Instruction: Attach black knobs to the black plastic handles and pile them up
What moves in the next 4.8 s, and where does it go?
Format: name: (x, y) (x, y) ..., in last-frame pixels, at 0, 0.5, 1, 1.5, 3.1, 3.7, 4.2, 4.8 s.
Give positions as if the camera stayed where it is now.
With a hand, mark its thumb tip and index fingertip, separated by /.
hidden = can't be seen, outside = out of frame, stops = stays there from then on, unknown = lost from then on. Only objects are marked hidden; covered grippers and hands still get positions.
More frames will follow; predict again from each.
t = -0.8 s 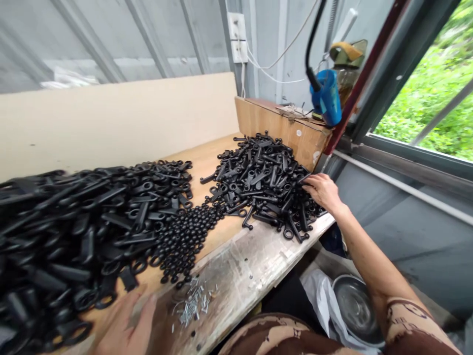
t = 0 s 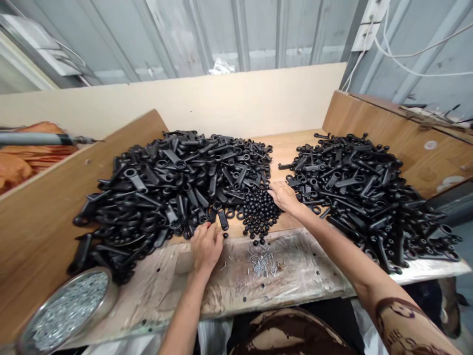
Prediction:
black plastic handle: (212, 215) (212, 215) (213, 216) (216, 223) hidden (307, 255) (308, 258) (322, 258)
black ball knob: hidden hidden hidden (309, 258) (330, 262) (325, 260) (324, 261) (338, 261)
right hand: (269, 192)/(269, 192) (266, 197)/(267, 196) (290, 259)/(292, 255) (308, 261)/(304, 259) (330, 266)/(325, 260) (329, 260)/(320, 255) (328, 259)/(320, 257) (342, 256)/(331, 261)

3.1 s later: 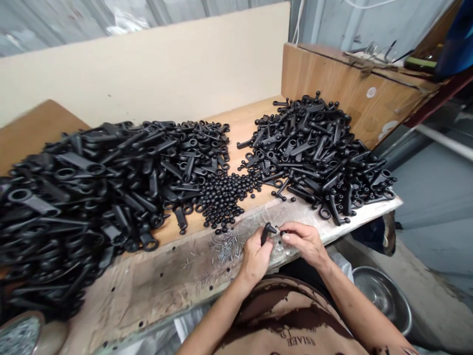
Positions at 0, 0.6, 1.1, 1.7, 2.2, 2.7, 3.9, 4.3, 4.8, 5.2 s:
black plastic handle: hidden (266, 231) (269, 233) (278, 230) (398, 176) hidden hidden hidden hidden hidden
black plastic handle: (180, 219) (180, 219) (180, 219) (180, 219) (180, 219) (180, 219) (176, 217) (184, 237) (235, 238) (234, 232)
black ball knob: hidden hidden hidden hidden hidden hidden (276, 223) (276, 233) (268, 249) (270, 245)
right hand: (283, 238)/(279, 233) (280, 233)/(273, 230) (280, 232)/(274, 231) (291, 226)/(284, 232) (410, 185)/(402, 180) (393, 201)/(391, 195) (278, 229)/(273, 222) (279, 235)/(272, 230) (270, 251)/(265, 247) (271, 242)/(264, 245)

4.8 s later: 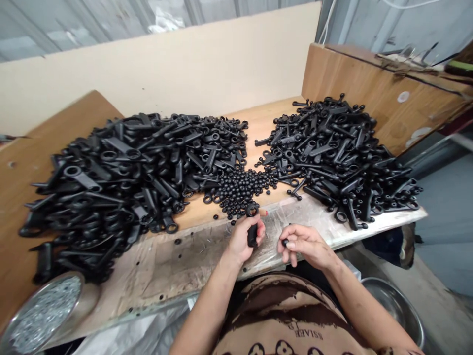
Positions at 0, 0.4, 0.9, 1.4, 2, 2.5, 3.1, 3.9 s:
black plastic handle: (253, 230) (254, 223) (251, 226) (249, 234) (245, 239) (248, 236) (325, 193) (307, 191)
black ball knob: (285, 243) (286, 240) (273, 244) (270, 247) (271, 254) (265, 250) (332, 213) hidden
left hand: (260, 216)/(260, 225) (255, 209)/(256, 213) (251, 208)/(251, 201) (256, 212)/(256, 208) (252, 220)/(254, 213) (255, 228)/(253, 219) (267, 215)/(259, 192) (191, 233)/(190, 226)
right hand: (288, 245)/(282, 240) (288, 237)/(280, 239) (273, 250)/(269, 242) (269, 254)/(264, 247) (272, 259)/(265, 252) (269, 253)/(266, 250) (333, 215)/(327, 214) (312, 202)/(312, 197)

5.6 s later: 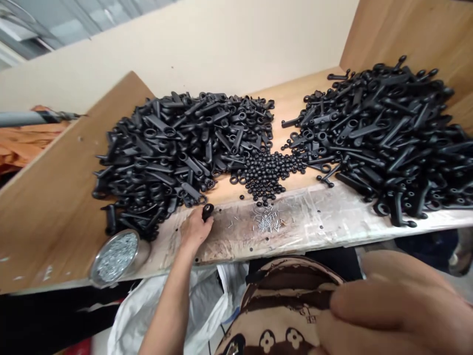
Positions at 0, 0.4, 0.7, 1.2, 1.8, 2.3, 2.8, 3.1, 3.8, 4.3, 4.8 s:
black plastic handle: (207, 212) (232, 194) (249, 156) (281, 203) (294, 247) (297, 256) (293, 229) (293, 226) (292, 220) stops
black ball knob: hidden hidden (346, 237) (309, 217) (312, 232) (316, 239) (339, 218) (328, 218) (315, 225) (306, 221) (304, 221)
left hand: (211, 216)/(207, 210) (234, 197)/(233, 196) (261, 163)/(258, 164) (285, 203)/(294, 196) (301, 253)/(311, 254) (298, 241)/(314, 252) (301, 241)/(303, 235) (302, 232)/(308, 223) (300, 227)/(301, 224) (296, 222)/(301, 222) (293, 222)/(296, 214)

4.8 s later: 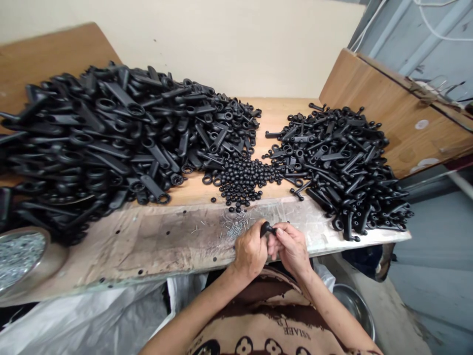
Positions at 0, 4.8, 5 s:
black plastic handle: hidden (219, 231) (248, 224)
left hand: (262, 232)/(266, 225) (230, 213)/(232, 209) (256, 214)/(257, 211)

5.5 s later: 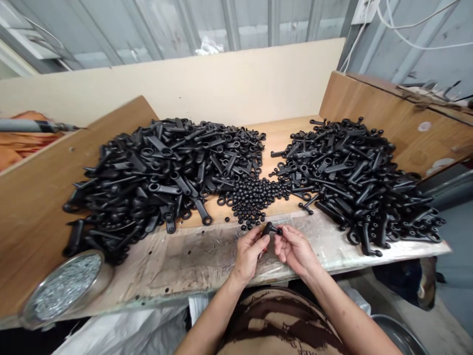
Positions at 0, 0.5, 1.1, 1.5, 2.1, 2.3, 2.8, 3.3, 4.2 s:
black plastic handle: (267, 232) (260, 239) (270, 238) (271, 244) (287, 242) (350, 219) (343, 229) (329, 244) (280, 249)
black ball knob: (279, 232) (282, 234) (282, 238) (284, 240) (298, 236) (326, 226) (397, 199) (361, 217) (292, 251)
left hand: (270, 236)/(270, 227) (265, 235)/(267, 229) (271, 245)/(273, 233) (274, 250)/(274, 233) (282, 249)/(280, 226) (272, 238)/(264, 214) (314, 238)/(317, 232) (307, 246)/(316, 248) (280, 251)/(286, 248)
right hand: (282, 229)/(276, 229) (279, 238)/(279, 231) (279, 244)/(277, 235) (285, 243)/(281, 238) (301, 236)/(296, 235) (399, 196)/(395, 189) (402, 192)/(400, 188) (332, 270)/(323, 260) (296, 254)/(290, 248)

